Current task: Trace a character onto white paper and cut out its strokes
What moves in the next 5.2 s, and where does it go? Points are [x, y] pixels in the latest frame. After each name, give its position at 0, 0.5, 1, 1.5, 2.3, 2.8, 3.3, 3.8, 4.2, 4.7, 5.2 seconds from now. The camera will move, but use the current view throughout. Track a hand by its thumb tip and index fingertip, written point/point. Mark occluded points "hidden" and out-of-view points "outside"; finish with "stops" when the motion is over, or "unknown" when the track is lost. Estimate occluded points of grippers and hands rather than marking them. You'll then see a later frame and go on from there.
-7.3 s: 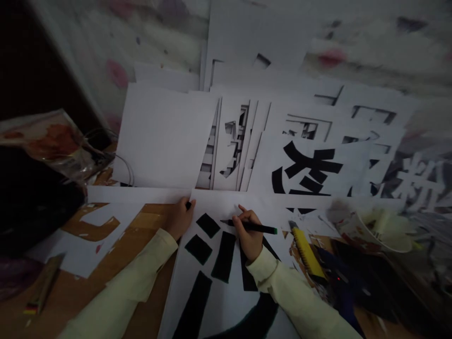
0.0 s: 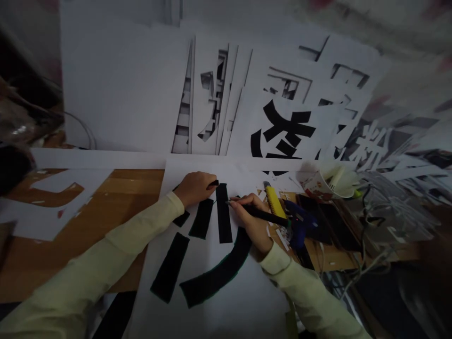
black marker pen with green end: [261, 214] [250, 208] [250, 208] [248, 209] [249, 210] [249, 212] [250, 216] [249, 220] [257, 214] [260, 208] [260, 209]
right hand: [232, 201]/[238, 206] [226, 201]/[234, 210] [226, 202]/[234, 211] [225, 202]/[234, 212] [224, 206]/[234, 216] [223, 210]/[235, 220] [223, 216]/[238, 224] [223, 224]/[238, 229] [231, 213]/[243, 223] [239, 199]/[247, 212] [239, 201]/[246, 212]

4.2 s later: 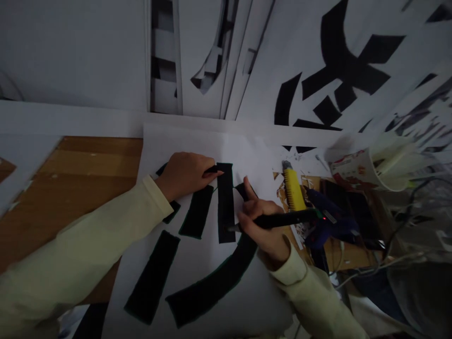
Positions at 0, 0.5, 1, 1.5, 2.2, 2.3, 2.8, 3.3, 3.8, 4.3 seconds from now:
black marker pen with green end: [277, 220] [280, 207] [279, 207] [279, 210] [272, 211] [271, 211] [270, 215] [285, 250] [271, 251] [273, 250]
right hand: [237, 212]/[254, 229] [250, 191]/[260, 209] [249, 194]/[258, 209] [249, 204]/[261, 217] [243, 213]/[262, 224] [243, 214]/[262, 226] [244, 222]/[263, 231] [248, 230]/[261, 249] [232, 236]/[246, 255] [235, 236]/[250, 256]

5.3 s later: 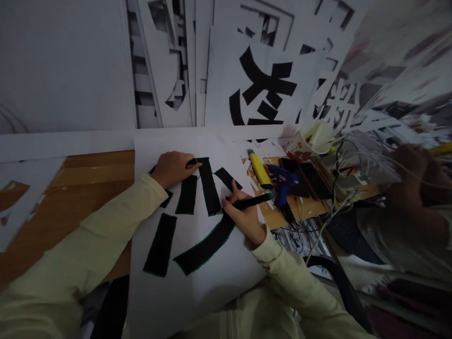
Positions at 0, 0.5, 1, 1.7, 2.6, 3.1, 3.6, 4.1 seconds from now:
black marker pen with green end: [249, 202] [254, 201] [254, 179] [251, 159] [229, 166] [229, 166] [229, 167] [240, 161]
right hand: [222, 200]/[235, 211] [229, 194]/[240, 206] [231, 174]/[241, 187] [224, 158]/[238, 167] [208, 163]/[218, 171] [207, 164]/[218, 172] [209, 170]/[220, 175] [222, 159]/[231, 166]

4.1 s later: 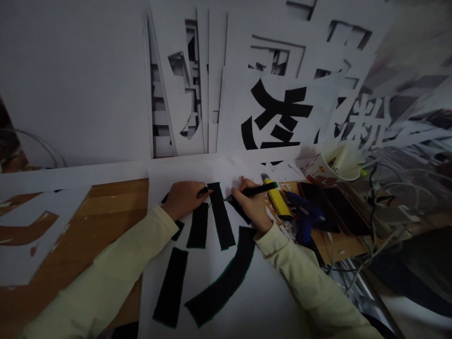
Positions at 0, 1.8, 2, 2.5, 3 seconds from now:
black marker pen with green end: [253, 191] [263, 193] [261, 198] outside hidden
small black pen cap: [203, 191] [136, 209] [124, 243] outside outside
left hand: [212, 191]/[197, 199] [130, 208]/[142, 223] [137, 251]/[135, 248] outside unknown
right hand: [233, 188]/[243, 196] [239, 182]/[245, 190] [239, 191]/[241, 191] outside unknown

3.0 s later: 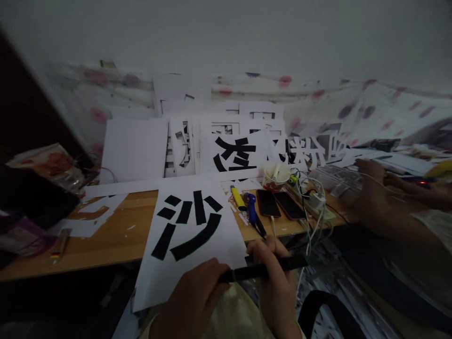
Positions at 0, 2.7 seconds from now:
black marker pen with green end: [267, 268] [256, 257]
left hand: [225, 283]/[229, 272] [160, 215]/[155, 225]
right hand: [257, 242]/[258, 267] [244, 251]/[244, 246]

